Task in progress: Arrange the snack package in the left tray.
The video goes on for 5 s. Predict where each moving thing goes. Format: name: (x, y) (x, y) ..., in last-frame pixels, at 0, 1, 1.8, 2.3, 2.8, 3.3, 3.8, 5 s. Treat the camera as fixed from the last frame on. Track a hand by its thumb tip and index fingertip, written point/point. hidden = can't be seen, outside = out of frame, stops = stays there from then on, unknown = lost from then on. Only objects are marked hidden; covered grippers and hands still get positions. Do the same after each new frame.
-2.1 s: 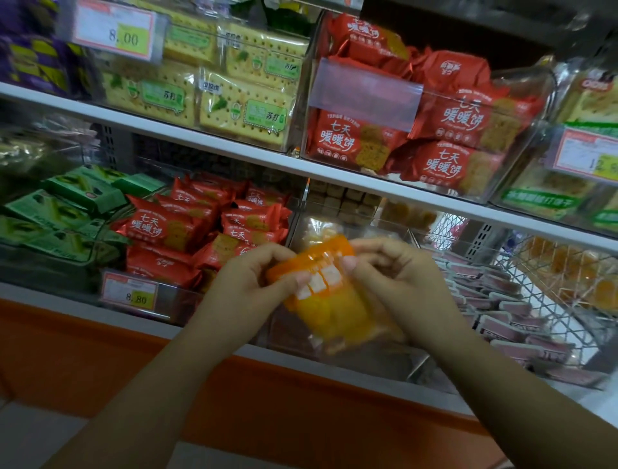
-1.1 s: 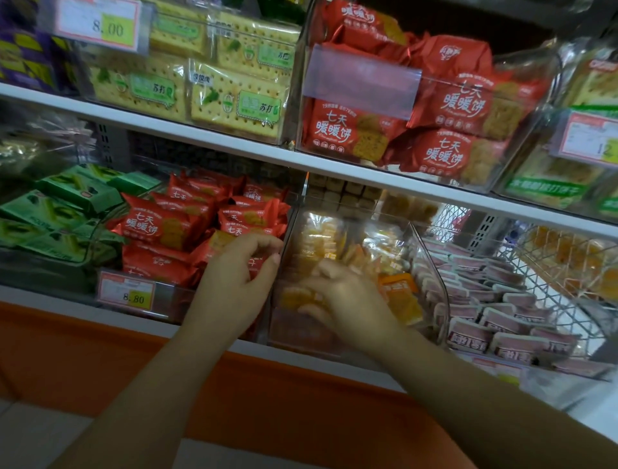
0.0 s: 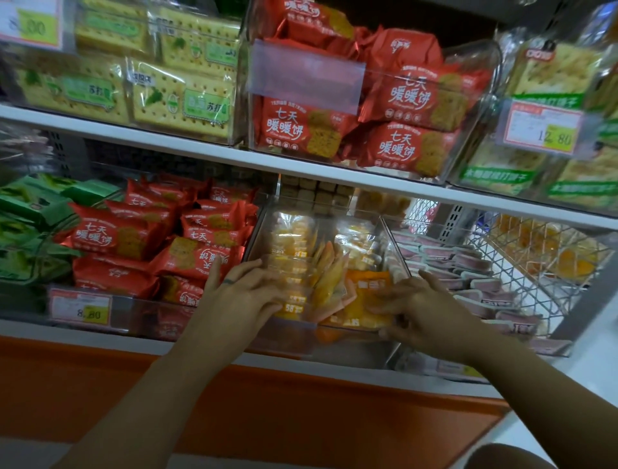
orange dried mango packet: (365, 300) (280, 334) (259, 287) (324, 332) (294, 287) (280, 288) (277, 299) hidden
orange dried mango packet: hidden (353, 296) (386, 265) hidden hidden hidden hidden hidden
left hand: (280, 305)/(283, 304) (293, 310)/(290, 303) (247, 256)/(253, 255) (314, 302)/(330, 288) (276, 285)/(286, 248) (258, 285)/(260, 270) (267, 307)/(282, 267) (381, 312)/(372, 264)
right hand: (373, 324)/(359, 300) (343, 264)/(331, 254) (423, 249)/(411, 225) (332, 260)/(321, 246) (312, 281)/(308, 268) (289, 288)/(280, 251) (285, 313)/(267, 297) (406, 293)/(402, 270)

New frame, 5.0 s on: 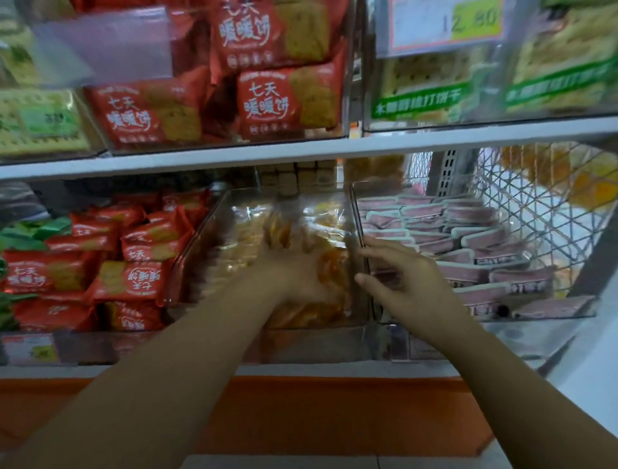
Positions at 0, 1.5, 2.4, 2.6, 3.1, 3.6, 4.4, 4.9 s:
orange dried mango packet: hidden hidden (412, 212) (411, 218) (398, 225) (399, 226) (396, 226) (391, 222)
left hand: (341, 299)/(334, 244) (291, 287)/(298, 277) (333, 236)/(339, 230) (337, 276)/(353, 258) (327, 297)/(341, 267) (310, 297)/(322, 276) (323, 264)/(317, 238) (350, 311)/(344, 301)
right hand: (357, 275)/(351, 248) (355, 277)/(349, 250) (422, 222)/(427, 230) (427, 228)/(426, 224) (410, 234)/(412, 233) (410, 234)/(411, 230) (410, 235)/(408, 232) (408, 236)/(405, 219)

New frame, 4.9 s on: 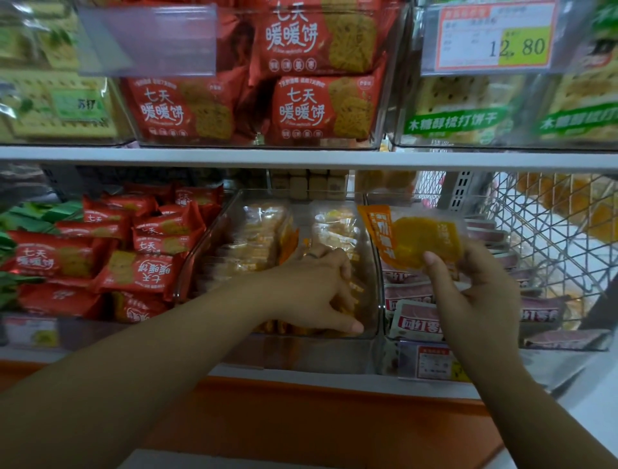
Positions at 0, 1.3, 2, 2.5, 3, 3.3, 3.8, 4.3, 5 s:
orange dried mango packet: (412, 238) (413, 240) (343, 298) (339, 290) (333, 283) (334, 282) (328, 301) (328, 305) (332, 309)
left hand: (362, 323)/(354, 312) (355, 258)/(351, 264) (331, 265)/(325, 272) unknown
right hand: (429, 253)/(427, 236) (431, 252)/(428, 236) (348, 291)/(336, 293) (341, 317)/(338, 303) (326, 272)/(338, 258) (320, 270)/(329, 249) (312, 273)/(313, 274) (322, 291)/(332, 295) (329, 269)/(319, 252)

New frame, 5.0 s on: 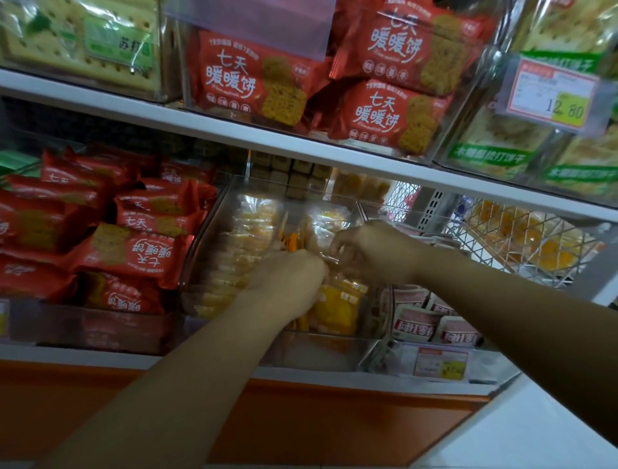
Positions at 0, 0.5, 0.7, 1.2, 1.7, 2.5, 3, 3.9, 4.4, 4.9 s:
orange dried mango packet: hidden hidden hidden hidden (335, 221) (349, 245) (335, 288) hidden hidden hidden
orange dried mango packet: hidden hidden hidden hidden hidden hidden hidden (302, 299) (313, 257) (333, 252)
left hand: (327, 288)/(323, 279) (326, 278)/(324, 271) (332, 274)/(334, 248) (251, 252)/(255, 242) (254, 250)/(262, 245) (342, 270)/(348, 272) (270, 259)/(282, 243) (259, 266)/(274, 254) (326, 306)/(329, 228) (322, 249)/(336, 239)
right hand: (338, 269)/(327, 252) (360, 266)/(337, 262) (347, 263)/(332, 255) (292, 220)/(299, 217) (381, 203)/(378, 194) (360, 250)/(368, 219) (341, 272)/(337, 264) (307, 291)/(306, 298) (331, 244)/(332, 249) (337, 252)/(339, 198)

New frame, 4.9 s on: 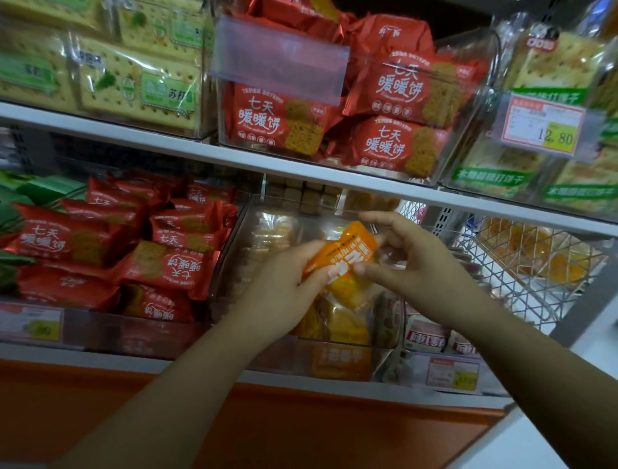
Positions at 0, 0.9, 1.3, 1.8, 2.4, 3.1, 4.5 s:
orange dried mango packet: (348, 266) (342, 303) hidden hidden hidden hidden hidden
orange dried mango packet: hidden hidden (309, 310) (306, 306) (329, 265) (348, 302) hidden
left hand: (338, 264)/(350, 254) (290, 262)/(302, 256) (275, 255)/(288, 248) (277, 257)/(291, 252) (309, 268)/(313, 269) (277, 277)/(288, 267) (373, 332)/(376, 253)
right hand: (351, 266)/(352, 218) (345, 311)/(337, 314) (315, 321)/(293, 300) (318, 333)/(315, 326) (347, 249)/(344, 245) (337, 293)/(336, 290) (384, 249)/(391, 223)

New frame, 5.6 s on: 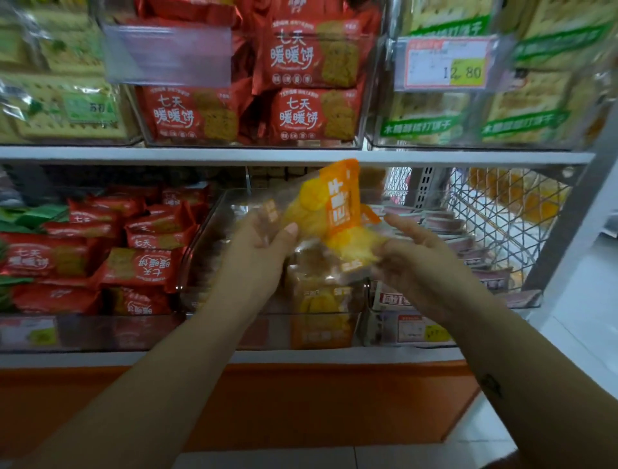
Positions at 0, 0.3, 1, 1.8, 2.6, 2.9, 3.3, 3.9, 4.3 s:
orange dried mango packet: (314, 205) (287, 229) (283, 242) (327, 288) (323, 297) (317, 296) stops
orange dried mango packet: (354, 247) (413, 227) (325, 295) hidden hidden hidden hidden hidden hidden
left hand: (293, 222)/(294, 211) (258, 215)/(257, 217) (264, 198)/(279, 193) (318, 252)/(321, 246) (326, 329)/(322, 270) (304, 287)/(315, 260) (227, 250)/(239, 244) (228, 250)/(242, 246) (230, 250)/(245, 250)
right hand: (370, 252)/(376, 214) (442, 205)/(440, 207) (314, 302)/(304, 279) (341, 271)/(340, 245) (358, 333)/(341, 323) (327, 257)/(320, 254) (279, 214)/(287, 219) (271, 228)/(285, 232) (278, 229)/(274, 235)

